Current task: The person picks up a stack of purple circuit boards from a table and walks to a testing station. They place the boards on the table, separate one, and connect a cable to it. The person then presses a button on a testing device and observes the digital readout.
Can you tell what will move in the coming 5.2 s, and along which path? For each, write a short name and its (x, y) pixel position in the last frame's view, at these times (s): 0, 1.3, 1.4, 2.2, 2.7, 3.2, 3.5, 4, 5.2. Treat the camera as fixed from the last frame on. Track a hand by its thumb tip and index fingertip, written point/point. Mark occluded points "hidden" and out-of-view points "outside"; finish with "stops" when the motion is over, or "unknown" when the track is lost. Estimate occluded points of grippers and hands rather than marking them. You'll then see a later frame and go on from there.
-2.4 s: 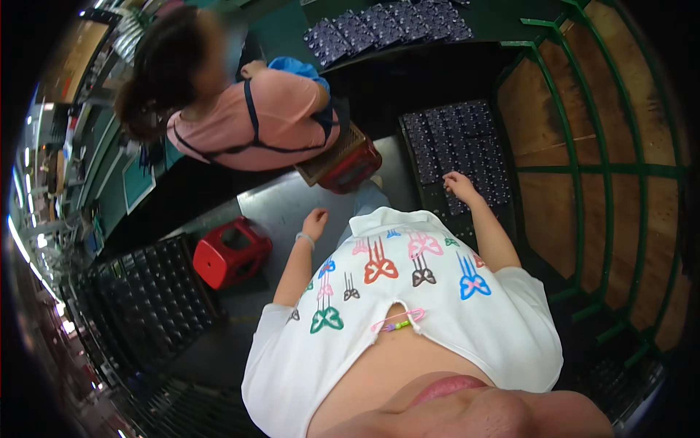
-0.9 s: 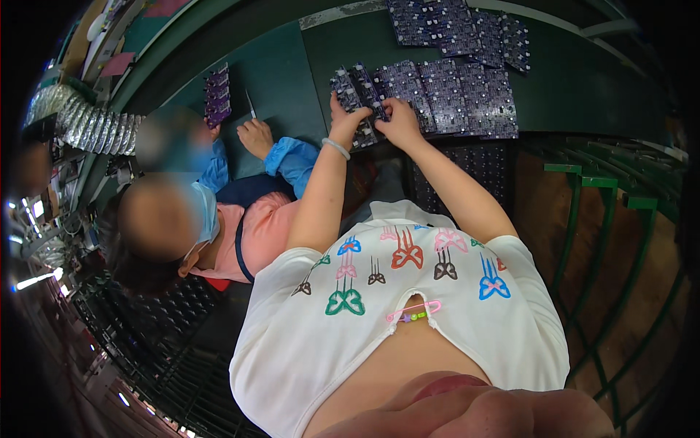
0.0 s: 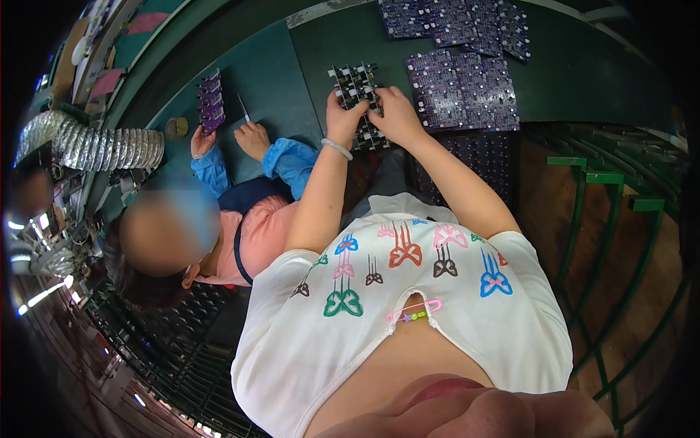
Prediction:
stack of purple circuit boards: (359, 101) (364, 100) (363, 100) (371, 95) (376, 95) (377, 94) (405, 99) (398, 120) (403, 122)
left hand: (369, 100)/(342, 87) (387, 101)/(325, 79) (387, 101)/(325, 79) (402, 105)/(340, 68) (404, 104)/(343, 69) (414, 109)/(356, 68) (425, 111)/(376, 76) (341, 86)/(331, 69) (341, 108)/(366, 98)
right hand: (373, 108)/(376, 92) (465, 86)/(476, 82) (456, 85)/(465, 82) (505, 92)/(522, 87) (413, 94)/(415, 90) (406, 35)/(421, 17) (390, 30)/(411, 12) (405, 88)/(419, 72) (444, 138)/(442, 106)

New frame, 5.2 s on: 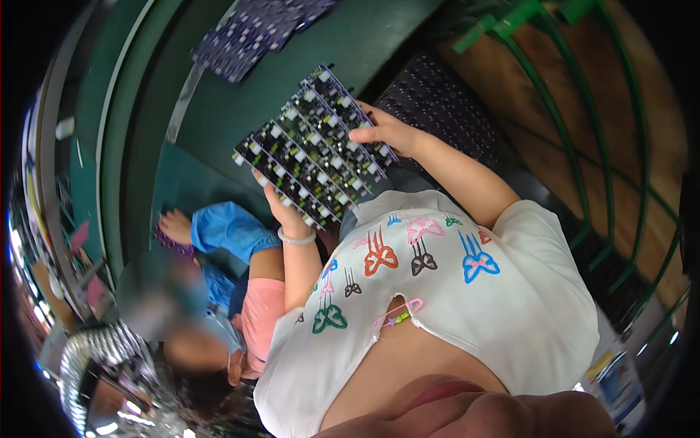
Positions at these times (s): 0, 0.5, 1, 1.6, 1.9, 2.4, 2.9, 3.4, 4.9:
stack of purple circuit boards: (317, 148) (453, 173) (541, 167) (555, 109) (566, 86) (603, 86) (588, 63) (573, 21) outside
left hand: (265, 179)/(278, 152) (390, 161)/(418, 153) (526, 125)/(524, 139) (544, 82)/(542, 90) (560, 59)/(556, 66) (596, 65)/(593, 71) (582, 45)/(580, 50) (570, 9)/(568, 11) outside
right hand: (353, 136)/(336, 107) (497, 206)/(485, 159) (567, 196)/(553, 175) (569, 128)/(556, 120) (579, 102)/(567, 95) (614, 98)/(603, 91) (597, 72)/(588, 68) (580, 28)/(571, 25) outside

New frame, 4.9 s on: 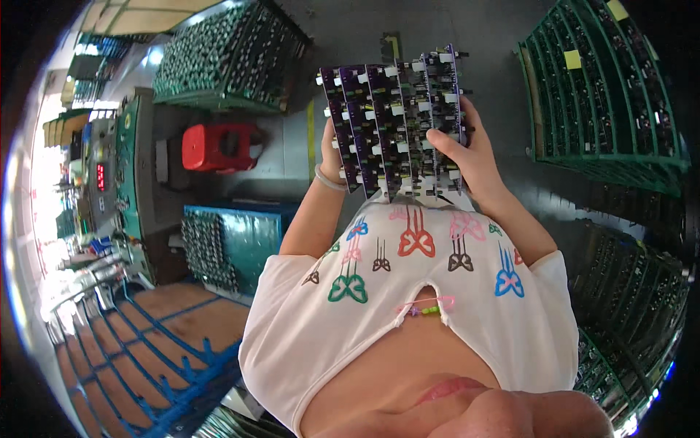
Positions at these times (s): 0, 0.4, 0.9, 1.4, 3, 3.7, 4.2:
stack of purple circuit boards: (396, 126) outside outside outside (148, 8) (127, 43) (115, 65)
left hand: (333, 106)/(373, 95) outside outside outside (145, 16)/(148, 13) (125, 51)/(127, 49) (114, 73)/(116, 70)
right hand: (432, 128)/(450, 95) outside outside outside (148, 2)/(147, 2) (126, 38)/(127, 38) (114, 60)/(116, 61)

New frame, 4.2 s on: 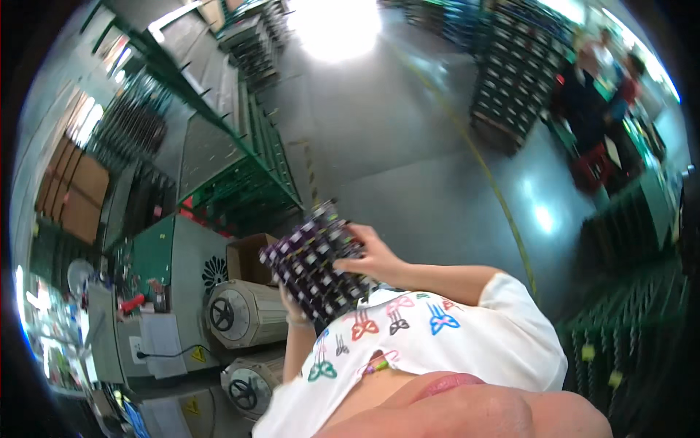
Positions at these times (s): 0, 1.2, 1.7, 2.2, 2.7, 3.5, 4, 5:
stack of purple circuit boards: (317, 263) (286, 56) (264, 47) (243, 57) (214, 74) (169, 114) (150, 150) (141, 229)
left hand: (279, 278)/(300, 256) (269, 64)/(280, 59) (251, 53)/(258, 50) (232, 63)/(236, 62) (209, 85)/(211, 83) (172, 121)/(169, 122) (155, 152)/(151, 156) (150, 229)/(146, 235)
right hand: (338, 267)/(348, 225) (294, 47)/(300, 48) (270, 39)/(273, 42) (246, 50)/(246, 54) (213, 64)/(212, 70) (165, 107)/(163, 116) (143, 146)/(145, 159) (131, 229)/(136, 237)

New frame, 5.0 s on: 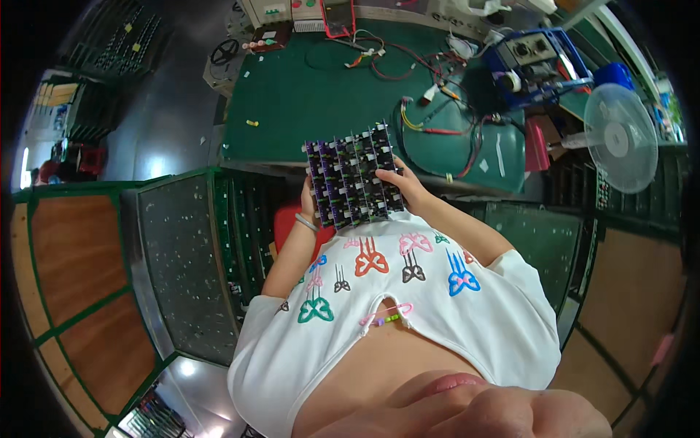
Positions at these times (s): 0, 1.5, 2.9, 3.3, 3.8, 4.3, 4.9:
stack of purple circuit boards: (352, 175) (327, 114) (318, 110) (318, 110) (318, 108) (313, 106) (265, 87)
single purple circuit board: hidden hidden (367, 92) (382, 100) (378, 107) stops
left hand: (312, 169)/(336, 160) (286, 109)/(300, 112) (314, 113)/(302, 101) (314, 113)/(301, 103) (313, 109)/(304, 98) (303, 111)/(293, 99) (265, 94)/(250, 101)
right hand: (378, 173)/(377, 156) (349, 105)/(360, 99) (355, 106)/(373, 96) (366, 120)/(386, 108) (334, 116)/(356, 91) (317, 112)/(338, 90) (273, 82)/(266, 63)

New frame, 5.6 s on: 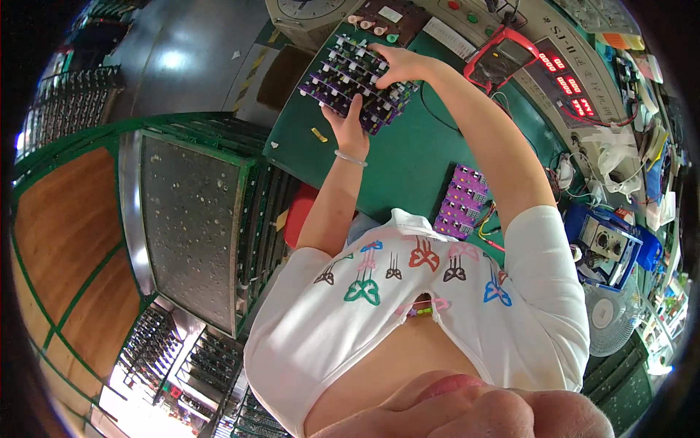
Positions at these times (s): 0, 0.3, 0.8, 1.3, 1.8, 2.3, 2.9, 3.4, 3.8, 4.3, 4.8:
left hand: (358, 97)/(331, 91) (361, 94)/(340, 81) (369, 99)/(341, 81) (367, 115)/(341, 102) (347, 104)/(334, 69) (341, 85)/(366, 50) (300, 44)/(296, 28) (342, 110)/(311, 78) (332, 90)/(313, 65) (320, 90)/(300, 82) (306, 104)/(284, 96)
right hand: (380, 85)/(368, 47) (385, 78)/(374, 43) (384, 77)/(375, 47) (380, 92)/(364, 63) (363, 112)/(390, 86) (344, 116)/(360, 118) (345, 138)/(359, 120) (415, 97)/(414, 83) (404, 94)/(401, 88) (390, 115)/(397, 109) (399, 168)/(406, 148)

